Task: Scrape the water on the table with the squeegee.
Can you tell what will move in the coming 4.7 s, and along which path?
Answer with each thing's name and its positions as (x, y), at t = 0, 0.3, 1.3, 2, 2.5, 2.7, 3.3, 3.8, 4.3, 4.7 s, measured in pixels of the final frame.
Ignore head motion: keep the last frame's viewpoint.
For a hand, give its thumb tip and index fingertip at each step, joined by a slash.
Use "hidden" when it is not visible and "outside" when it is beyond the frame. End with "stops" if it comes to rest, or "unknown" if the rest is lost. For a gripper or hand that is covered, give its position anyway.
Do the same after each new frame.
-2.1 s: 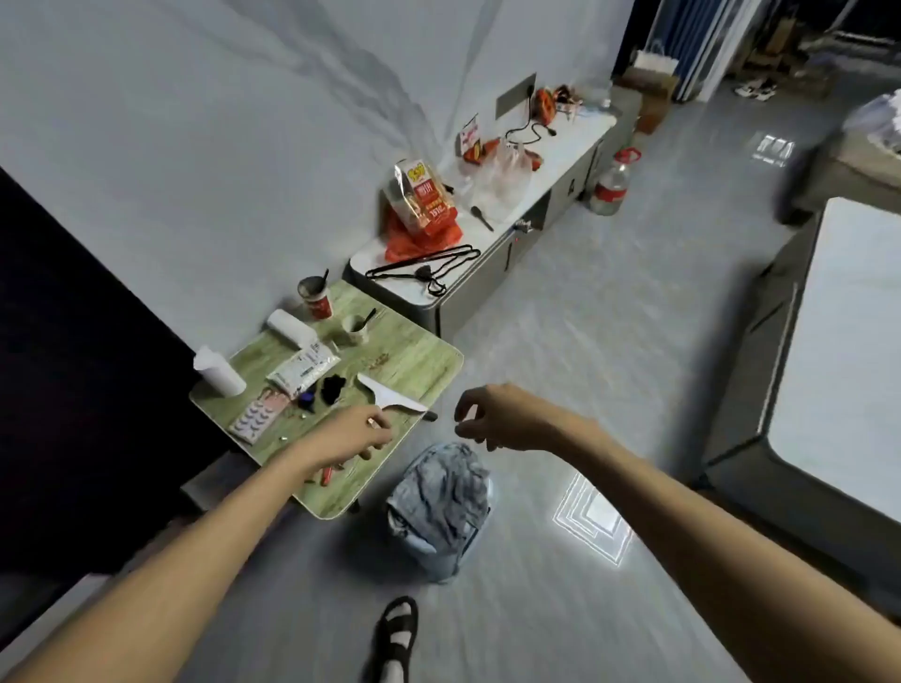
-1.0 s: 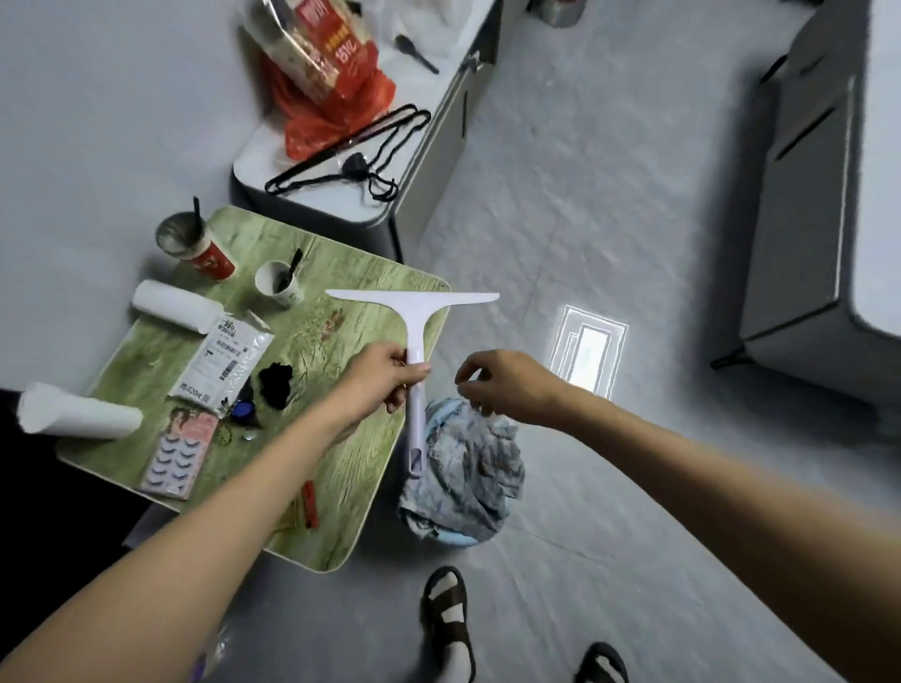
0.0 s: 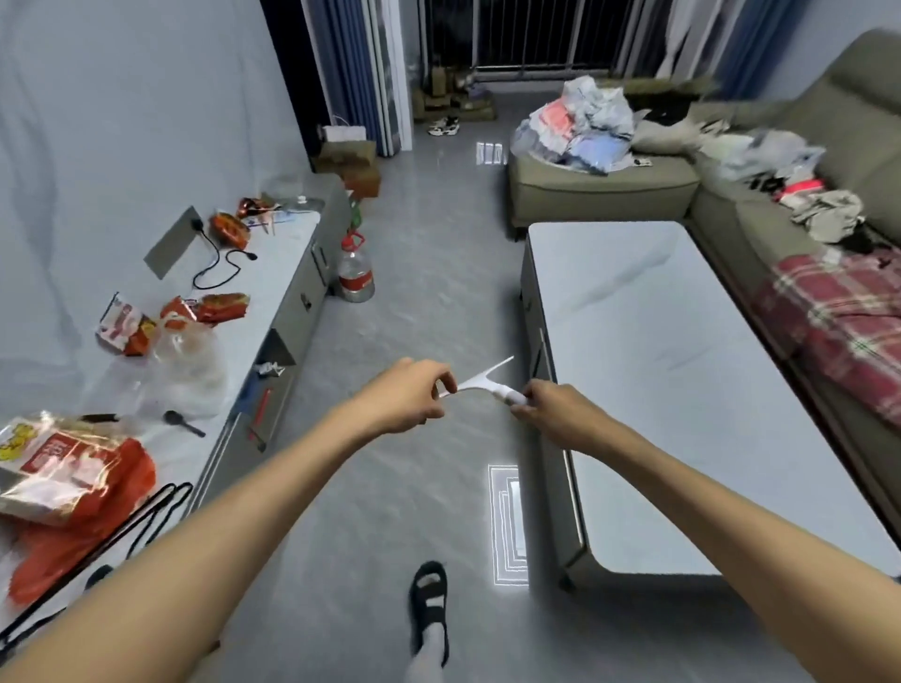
white plastic squeegee: (487, 383) (543, 249) (604, 135) (656, 187) (679, 204) (672, 208) (688, 218) (670, 218) (656, 215) (659, 204)
left hand: (443, 394)/(456, 385) (499, 246)/(505, 248) (568, 131)/(567, 134) (607, 199)/(611, 197) (611, 235)/(623, 228) (611, 235)/(623, 229) (613, 233)/(626, 231) (612, 229)/(625, 229) (614, 224)/(624, 225) (604, 214)/(609, 210)
right hand: (515, 391)/(535, 407) (560, 262)/(570, 284) (608, 156)/(607, 165) (648, 199)/(653, 204) (678, 214)/(680, 219) (669, 219)/(673, 223) (685, 229)/(690, 234) (668, 228)/(675, 232) (651, 228)/(657, 228) (655, 217)/(663, 217)

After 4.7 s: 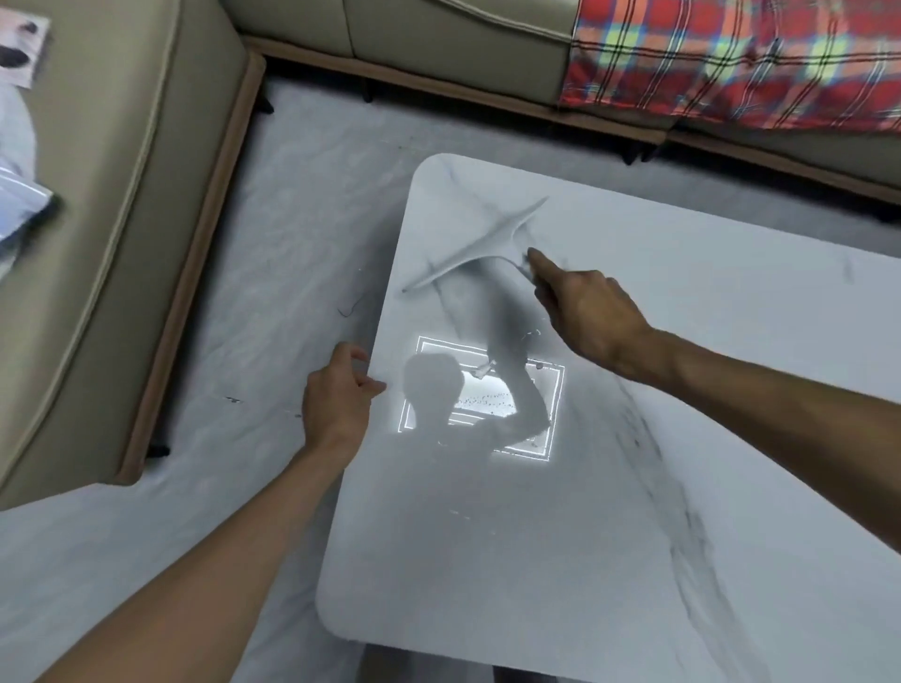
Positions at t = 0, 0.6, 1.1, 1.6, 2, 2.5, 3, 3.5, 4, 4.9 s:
white plastic squeegee: (501, 246) (513, 371) (583, 258) (647, 203) (648, 328) (468, 196) (587, 380) (431, 314) (481, 440) (341, 658)
left hand: (377, 382)/(365, 359) (367, 380)/(373, 386) (461, 391)/(452, 349) (470, 393)/(463, 357) (464, 395)/(459, 362) (395, 406)/(398, 401) (392, 407)/(393, 406) (369, 490)/(348, 472) (353, 575)/(350, 570) outside/(275, 645)
right hand: (542, 288)/(533, 253) (582, 405)/(546, 367) (625, 306)/(613, 279) (665, 245)/(664, 225) (685, 387)/(675, 347) (495, 249)/(488, 216) (655, 421)/(625, 381) (480, 366)/(459, 328) (550, 468)/(516, 432) (409, 640)/(363, 624)

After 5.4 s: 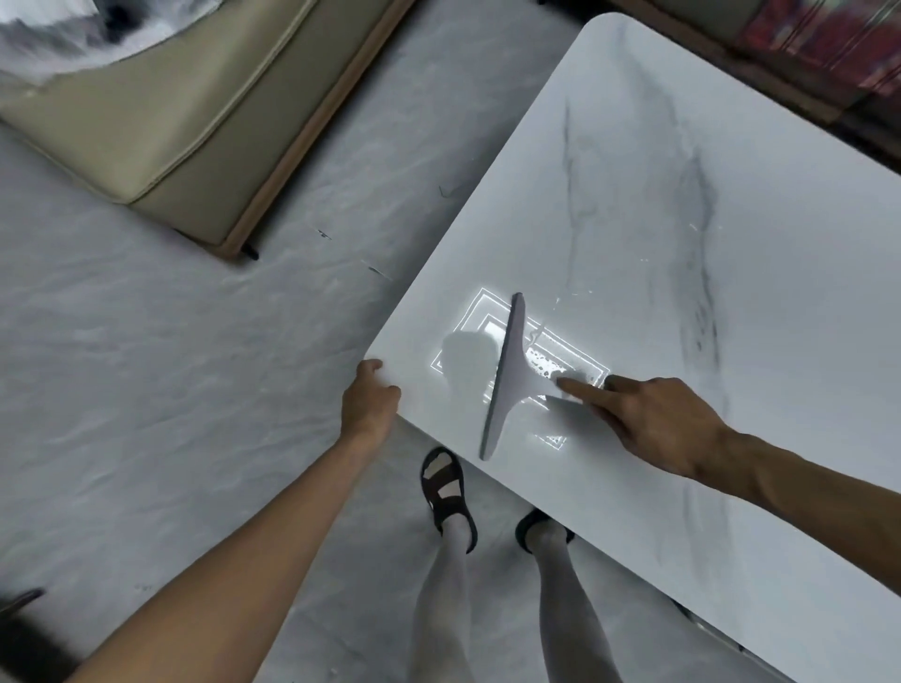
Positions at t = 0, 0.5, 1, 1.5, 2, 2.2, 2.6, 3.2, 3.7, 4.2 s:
white plastic squeegee: (527, 382) (427, 390) (587, 434) (645, 466) (498, 433) (516, 392) (733, 386) (458, 351) (796, 321) (738, 130)
left hand: (386, 391)/(376, 361) (381, 393)/(372, 360) (445, 407)/(442, 375) (477, 437)/(477, 402) (446, 394)/(442, 376) (450, 391)/(445, 368) (503, 379)/(504, 367) (411, 336)/(399, 311) (606, 325)/(579, 254) (616, 332)/(579, 254)
right hand: (601, 406)/(561, 373) (497, 402)/(466, 381) (661, 455)/(629, 429) (722, 477)/(690, 453) (550, 430)/(524, 416) (565, 390)/(542, 376) (807, 407)/(782, 383) (503, 340)/(480, 331) (887, 337)/(852, 321) (775, 167)/(759, 146)

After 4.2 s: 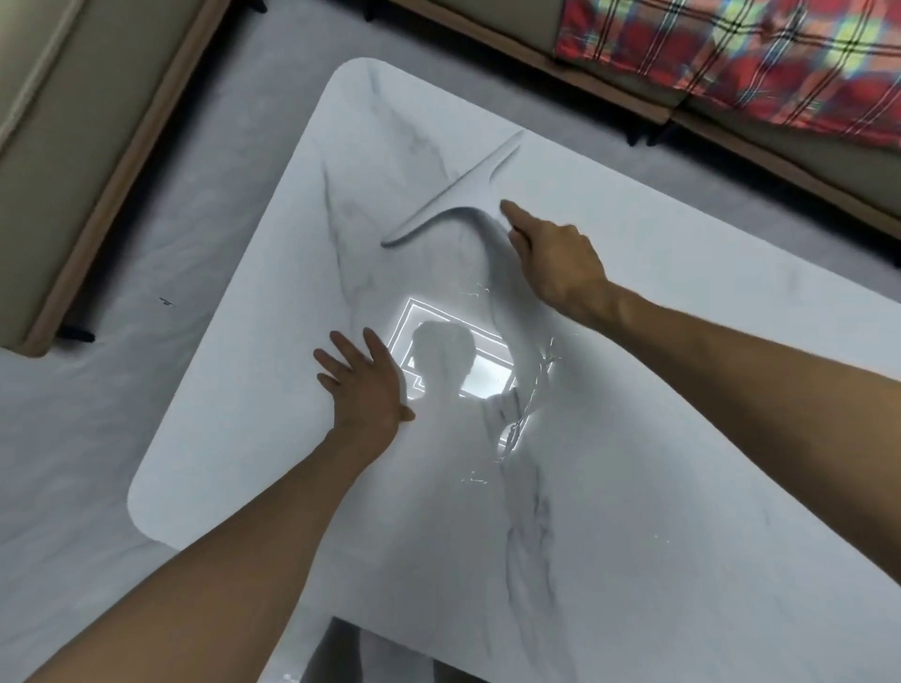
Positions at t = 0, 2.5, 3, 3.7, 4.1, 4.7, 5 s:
white plastic squeegee: (476, 193) (674, 392) (477, 475) (660, 514) (405, 594) (553, 622) (304, 611)
left hand: (416, 410)/(360, 333) (491, 389)/(477, 333) (381, 476)/(376, 423) (399, 520)/(382, 467) (360, 546)/(364, 512) (336, 567)/(335, 523) (255, 580)/(243, 535)
right hand: (518, 231)/(506, 204) (732, 466)/(717, 425) (543, 502)/(523, 467) (729, 566)/(708, 531) (471, 603)/(448, 573) (610, 659)/(579, 609) (361, 611)/(340, 582)

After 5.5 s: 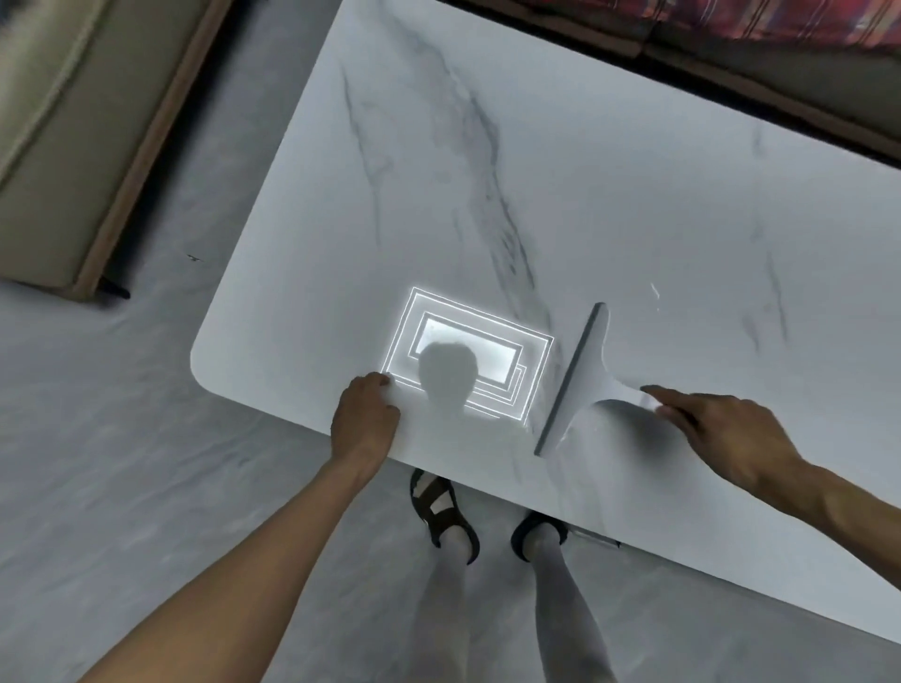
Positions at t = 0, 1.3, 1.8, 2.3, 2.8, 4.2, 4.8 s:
white plastic squeegee: (597, 384) (618, 507) (790, 467) (594, 480) (791, 397) (722, 151) (834, 309)
left hand: (382, 404)/(389, 382) (555, 478)/(541, 443) (569, 481)/(554, 446) (520, 488)/(506, 455) (542, 466)/(531, 442) (626, 372)/(566, 301) (642, 359)/(585, 290)
right hand: (666, 401)/(639, 379) (669, 502)/(669, 493) (859, 471)/(861, 477) (640, 464)/(640, 455) (862, 410)/(866, 424) (752, 191)/(740, 183) outside/(872, 310)

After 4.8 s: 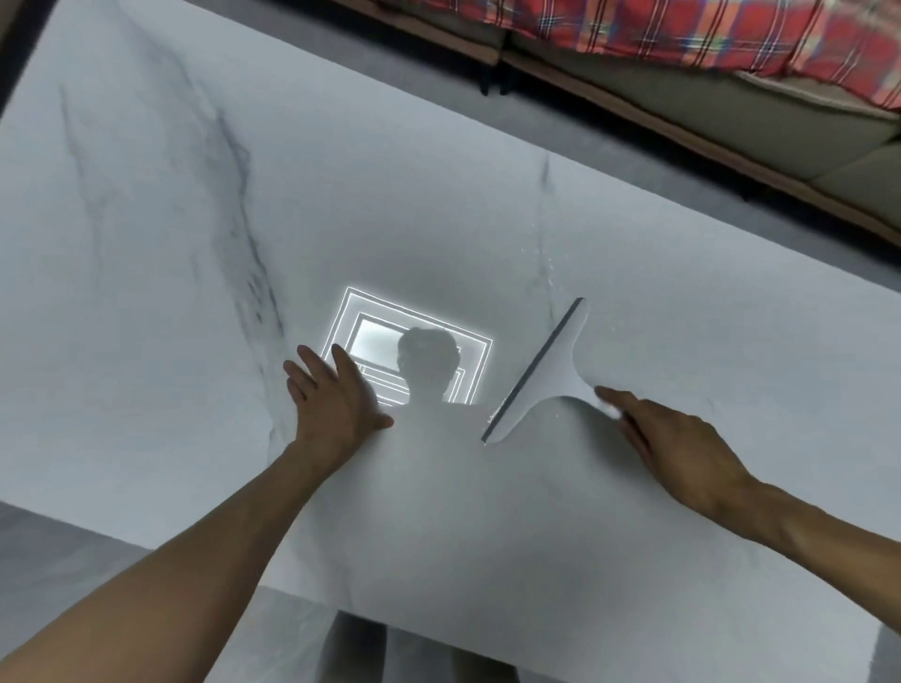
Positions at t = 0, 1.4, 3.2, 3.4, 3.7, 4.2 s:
white plastic squeegee: (563, 379) (484, 135) hidden (605, 381) (670, 404) (564, 276)
left hand: (400, 418)/(336, 342) (451, 392)/(393, 306) unknown
right hand: (623, 412)/(600, 382) (533, 178)/(519, 153) unknown

